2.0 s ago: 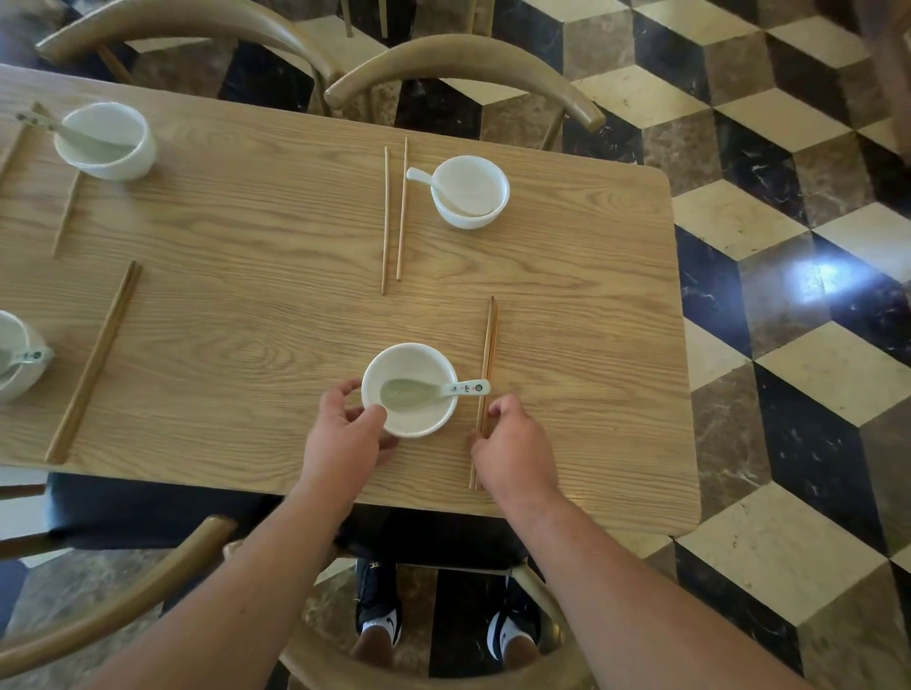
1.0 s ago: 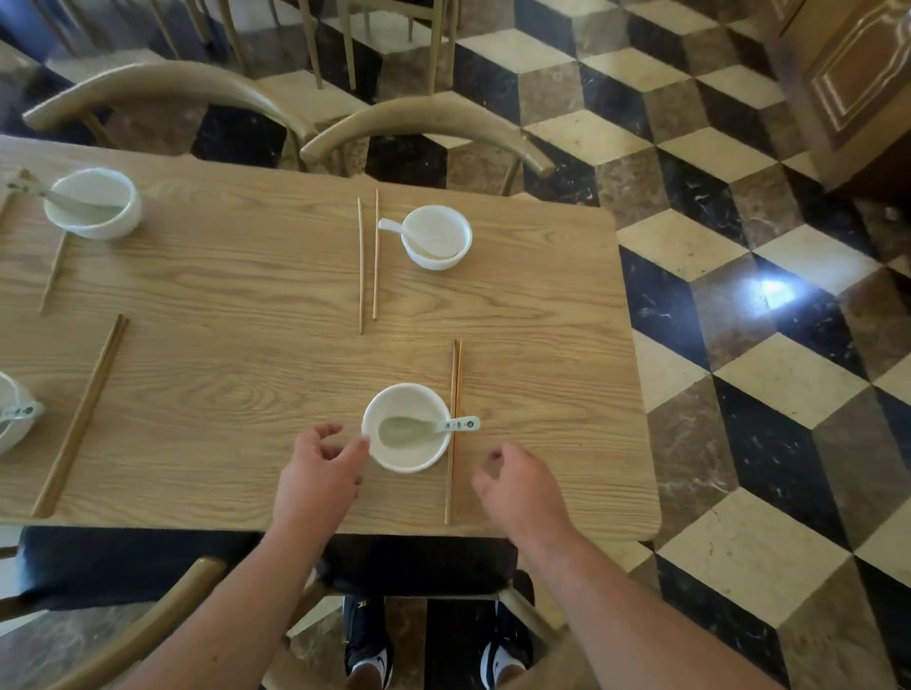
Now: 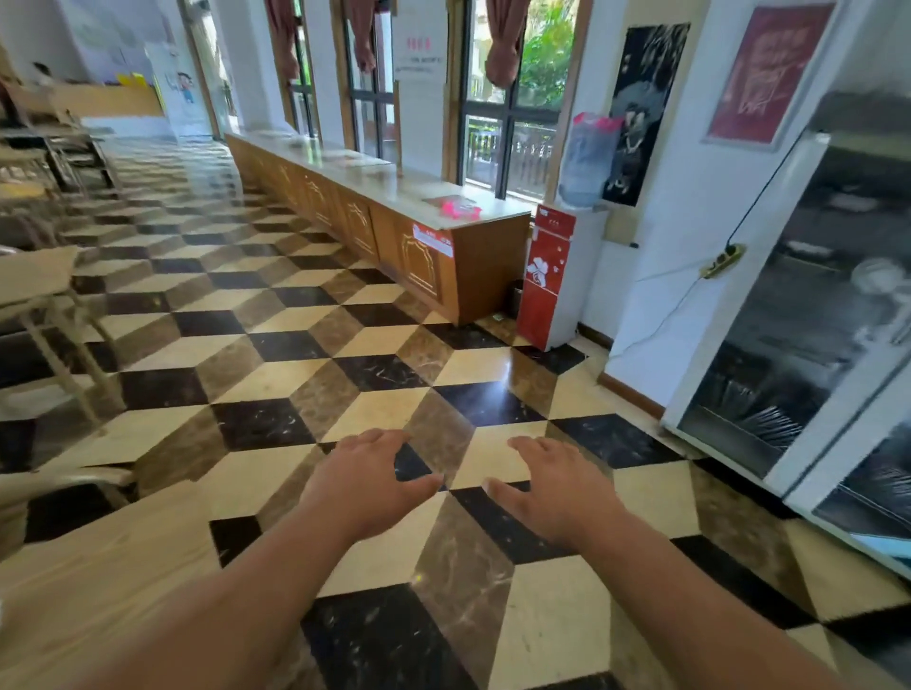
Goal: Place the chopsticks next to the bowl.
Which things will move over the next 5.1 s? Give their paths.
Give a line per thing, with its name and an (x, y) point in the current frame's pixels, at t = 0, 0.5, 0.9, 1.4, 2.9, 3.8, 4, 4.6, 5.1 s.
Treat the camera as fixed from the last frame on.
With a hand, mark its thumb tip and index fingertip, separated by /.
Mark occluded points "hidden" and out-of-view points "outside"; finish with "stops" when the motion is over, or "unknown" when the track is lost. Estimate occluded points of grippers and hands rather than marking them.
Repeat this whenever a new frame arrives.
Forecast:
left hand: (450, 470)/(412, 427) (457, 384)/(426, 363) (327, 319)/(304, 313) (260, 280)/(231, 279) outside outside outside outside outside
right hand: (485, 473)/(509, 435) (488, 383)/(502, 365) (358, 310)/(377, 301) (292, 269)/(298, 261) outside outside outside outside outside

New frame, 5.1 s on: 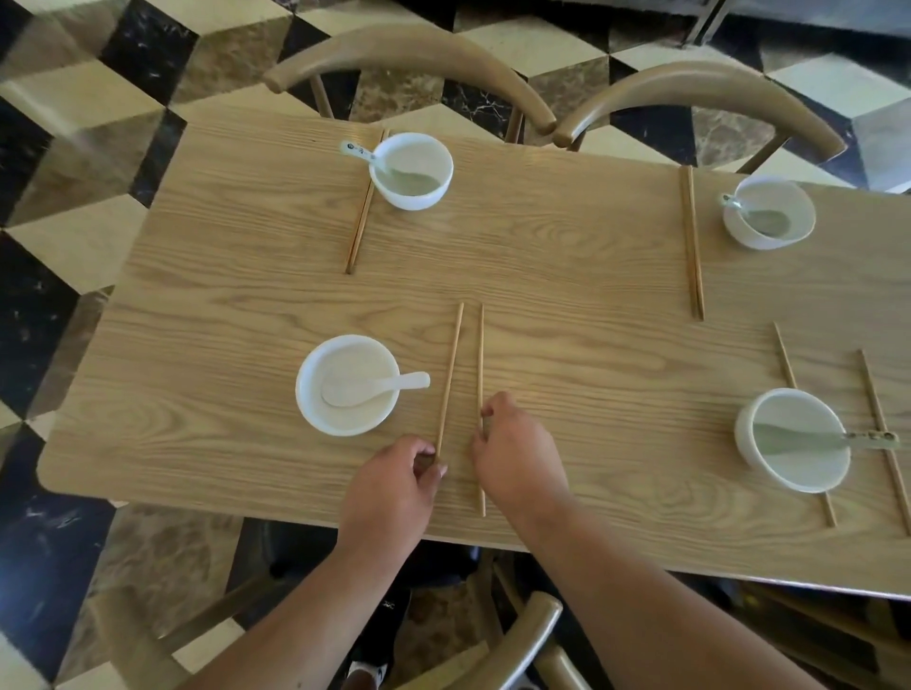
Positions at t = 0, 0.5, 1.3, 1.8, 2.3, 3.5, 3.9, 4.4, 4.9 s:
light wooden chopstick: (448, 387) (448, 401) (445, 395) (452, 391) (452, 392) (446, 408) (487, 406) (473, 409) (457, 412)
light wooden chopstick: (481, 407) (455, 407) (517, 410) (559, 412) (523, 411) (452, 413) (497, 407) (480, 412) (462, 418)
left hand: (441, 458)/(434, 447) (433, 460)/(432, 443) (434, 462)/(433, 451) (435, 462)/(434, 453) (435, 461)/(435, 452) (436, 462)/(434, 453) (440, 466)/(433, 452) (439, 463)/(429, 445) (442, 465)/(429, 467)
right hand: (485, 431)/(485, 411) (458, 432)/(460, 408) (595, 383)/(570, 377) (551, 411)/(567, 395) (531, 420)/(538, 388) (448, 415)/(456, 420) (535, 413)/(526, 416) (538, 410)/(515, 397) (484, 406)/(469, 391)

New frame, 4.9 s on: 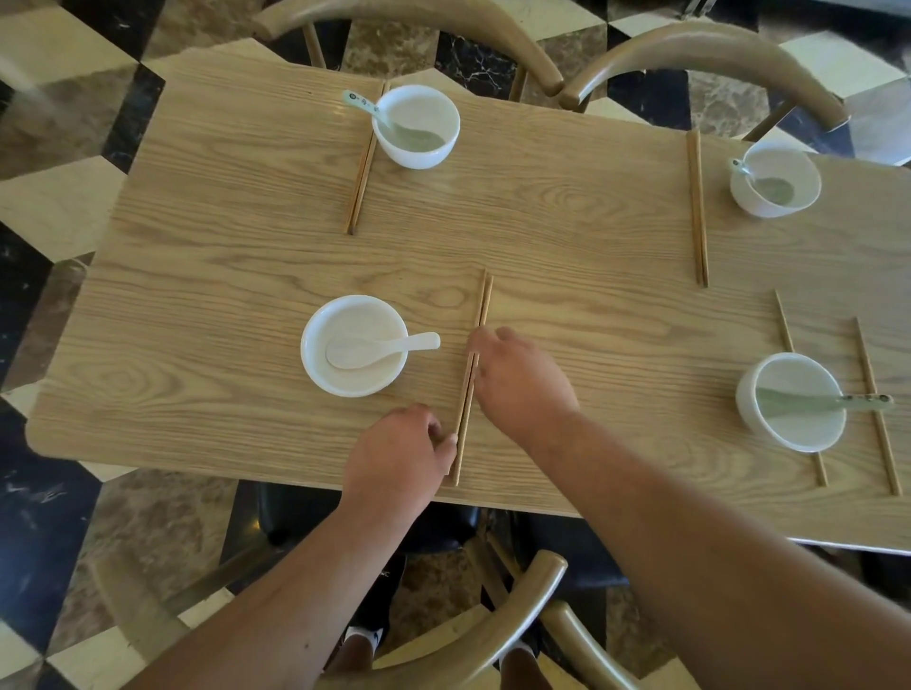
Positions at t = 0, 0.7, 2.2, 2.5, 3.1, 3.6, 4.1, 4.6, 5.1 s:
white bowl with white spoon: (354, 346) (354, 346) (357, 345) (361, 344) (376, 355) stops
light wooden chopstick: (468, 373) (446, 365) (449, 366) (441, 372) (438, 380) (443, 368) stops
light wooden chopstick: (474, 378) (453, 365) (458, 365) (450, 372) (447, 380) (451, 370) stops
left hand: (451, 427)/(438, 430) (437, 429)/(440, 424) (326, 353)/(300, 329) (324, 367)/(316, 329) (342, 377)/(334, 339) (543, 436)/(511, 497) (771, 458)/(744, 436) (779, 411)/(745, 372) (791, 438)/(759, 427)
right hand: (493, 369)/(478, 354) (456, 421)/(453, 414) (447, 383)/(469, 368) (440, 390)/(455, 371) (439, 400)/(453, 380) (596, 448)/(594, 462) outside/(910, 504) (840, 420)/(820, 410) (875, 445)/(852, 429)

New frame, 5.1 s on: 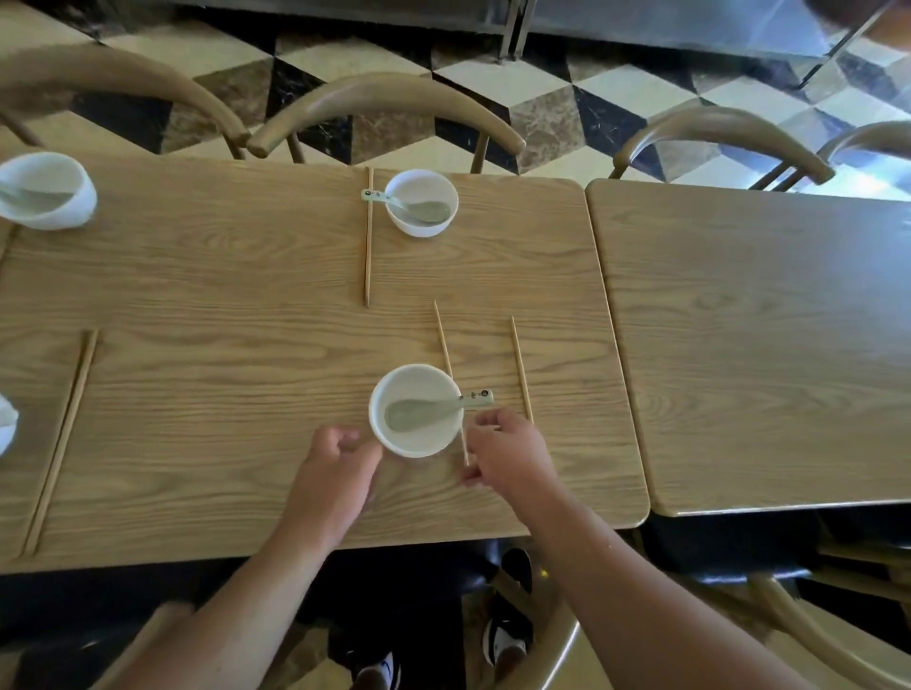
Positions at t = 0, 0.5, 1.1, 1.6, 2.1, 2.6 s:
light wooden chopstick: (451, 381) (452, 382) (470, 395) (473, 396) stops
light wooden chopstick: (524, 387) (521, 387) (479, 401) (479, 404) (481, 406) (485, 410)
left hand: (377, 443)/(366, 436) (474, 454)/(456, 455) (479, 469)/(481, 471) (474, 464)/(477, 468) (475, 467)/(478, 473) (480, 471)/(480, 472)
right hand: (478, 436)/(475, 422) (535, 435)/(534, 415) (493, 447)/(487, 435) (491, 455)/(487, 448) (494, 455)/(488, 449) (502, 447)/(501, 442)

